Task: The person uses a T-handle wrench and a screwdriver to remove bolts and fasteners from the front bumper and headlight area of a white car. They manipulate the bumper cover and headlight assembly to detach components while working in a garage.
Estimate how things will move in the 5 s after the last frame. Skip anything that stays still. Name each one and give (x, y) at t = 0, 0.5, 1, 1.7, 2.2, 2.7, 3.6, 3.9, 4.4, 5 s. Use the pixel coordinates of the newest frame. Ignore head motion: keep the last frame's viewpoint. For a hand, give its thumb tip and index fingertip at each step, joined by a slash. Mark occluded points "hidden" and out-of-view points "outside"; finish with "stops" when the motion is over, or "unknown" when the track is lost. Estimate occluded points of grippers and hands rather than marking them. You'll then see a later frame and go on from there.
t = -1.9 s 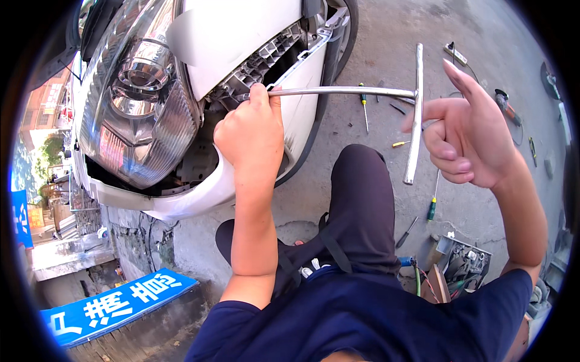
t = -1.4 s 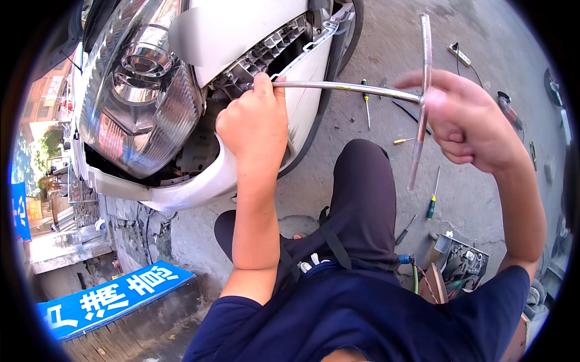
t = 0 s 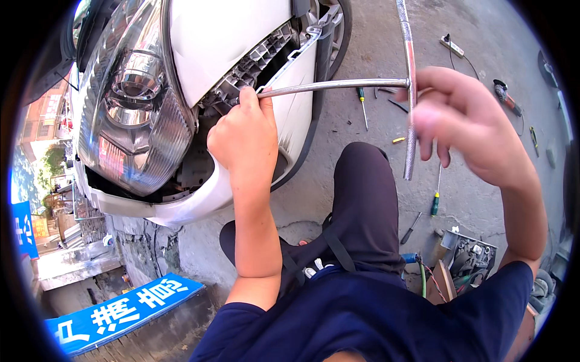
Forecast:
silver T-handle socket wrench: (349, 83) (350, 86) (344, 100) (401, 113) (405, 182) stops
white front bumper cover: (213, 195) (213, 191) (212, 188) (210, 193) (216, 192) (243, 188) (217, 200) (173, 200) (188, 211) (194, 222)
left hand: (263, 92)/(248, 110) (264, 93)/(247, 108) (268, 92)/(249, 102) (272, 107)/(247, 86) (279, 112)/(260, 107) (281, 115)/(272, 112) (298, 155)/(283, 147) (259, 165)/(246, 138) (271, 192)/(271, 191) (282, 210)/(282, 199)
right hand: (410, 125)/(389, 83) (422, 108)/(409, 92) (431, 112)/(403, 65) (433, 147)/(426, 153) (442, 123)/(453, 115) (252, 93)/(258, 88) (248, 117)/(275, 123) (244, 130)/(269, 135) (243, 129)/(249, 132) (272, 135)/(266, 131)

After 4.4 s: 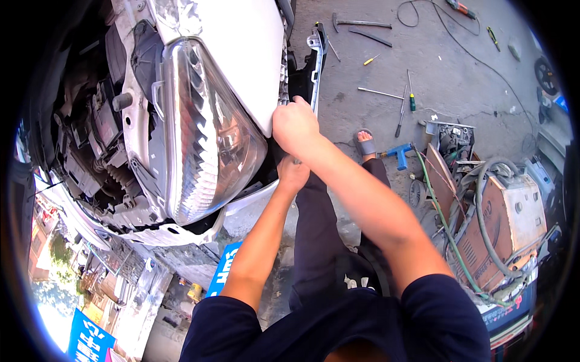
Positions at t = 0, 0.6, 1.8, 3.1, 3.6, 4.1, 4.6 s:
silver T-handle socket wrench: (383, 93) (383, 93) (383, 93) (383, 93) (376, 97) (366, 103) (352, 121)
white front bumper cover: (261, 193) (262, 196) (260, 199) (275, 153) (270, 146) (287, 150) (295, 150)
left hand: (313, 151)/(307, 148) (322, 158)/(313, 148) (321, 155)/(313, 149) (280, 169)/(275, 161) (293, 169)/(288, 163) (297, 152)/(293, 150) (306, 146)/(296, 144)
right hand: (284, 124)/(286, 123) (294, 113)/(285, 110) (289, 107)/(284, 112) (383, 110)/(385, 108) (397, 107)/(398, 104) (414, 127)/(409, 131) (384, 127)/(391, 136)

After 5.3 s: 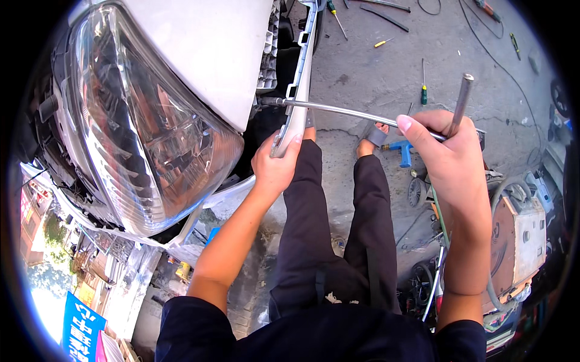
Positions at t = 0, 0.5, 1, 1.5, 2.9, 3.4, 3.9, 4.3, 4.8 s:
silver T-handle socket wrench: (362, 115) (369, 93) (369, 94) (369, 100) (387, 98) (386, 89) (376, 90) (387, 71) (373, 72)
white front bumper cover: (286, 138) (279, 138) (280, 138) (279, 139) (266, 143) (265, 140) (277, 148) stops
left hand: (298, 137)/(286, 134) (292, 140)/(276, 132) (288, 149)/(272, 144) (291, 145)/(276, 140) (285, 142)/(274, 146) (285, 143)/(271, 148) (267, 155)/(271, 134) (262, 133)/(267, 117) (268, 107)/(269, 111)
right hand: (402, 122)/(407, 135) (396, 92)/(396, 112) (386, 91)/(389, 111) (380, 105)/(388, 108) (431, 77)/(418, 64) (429, 64)/(409, 54) (427, 53)/(419, 65) (436, 68)/(420, 61) (463, 103)/(452, 78)

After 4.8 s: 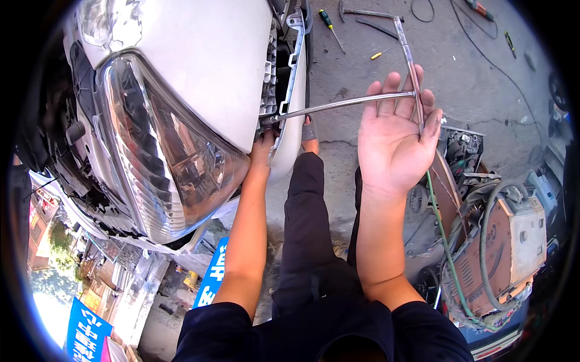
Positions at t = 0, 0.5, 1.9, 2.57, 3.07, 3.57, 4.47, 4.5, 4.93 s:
silver T-handle socket wrench: (349, 101) (339, 126) (376, 157) (404, 187) (396, 195) (396, 125) (424, 100) stops
left hand: (270, 124)/(272, 127) (272, 124)/(273, 126) (262, 165)/(266, 160) (33, 120)/(37, 115) unknown
right hand: (442, 115)/(428, 94) (399, 72)/(407, 120) (466, 178)/(450, 218) (393, 227)/(403, 231) (381, 228)/(386, 237) (413, 171)/(412, 174) (417, 206)/(415, 202) (411, 209)/(408, 206) (397, 156)/(397, 158)

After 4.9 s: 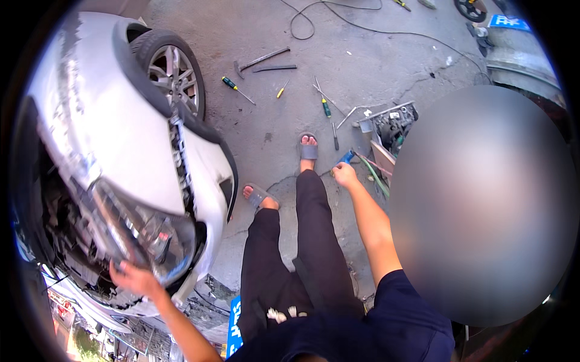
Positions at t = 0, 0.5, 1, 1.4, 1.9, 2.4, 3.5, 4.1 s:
long green and yellow screwdriver: (324, 100) (325, 102) (278, 133) (116, 238) (121, 221) (115, 200) (103, 195) (112, 183)
left hand: (120, 262)/(110, 262) (104, 284)/(94, 280) (135, 284)/(121, 279) (141, 255)/(126, 253) (142, 252)/(127, 249) unknown
right hand: (332, 167)/(335, 168) (329, 109)/(334, 106) (300, 151)/(297, 145) (173, 232)/(172, 213) (156, 212)/(162, 196) (145, 191)/(149, 175) (143, 179)/(155, 177) (140, 166)/(151, 156)

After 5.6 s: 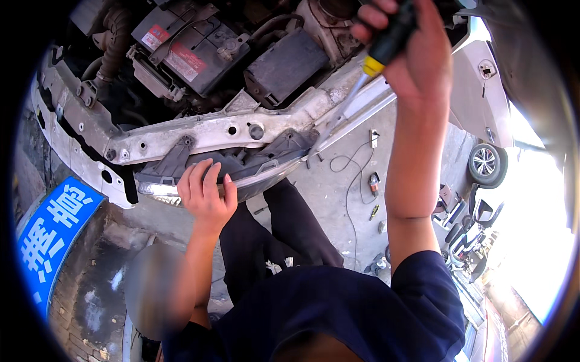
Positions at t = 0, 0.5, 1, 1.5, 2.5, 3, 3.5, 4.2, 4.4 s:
long green and yellow screwdriver: (370, 71) (337, 55) (334, 51) (323, 48) (303, 57) (318, 52) (308, 55) (301, 50) (330, 65)
right hand: outside outside outside/(330, 0) outside outside/(281, 0) outside outside outside outside

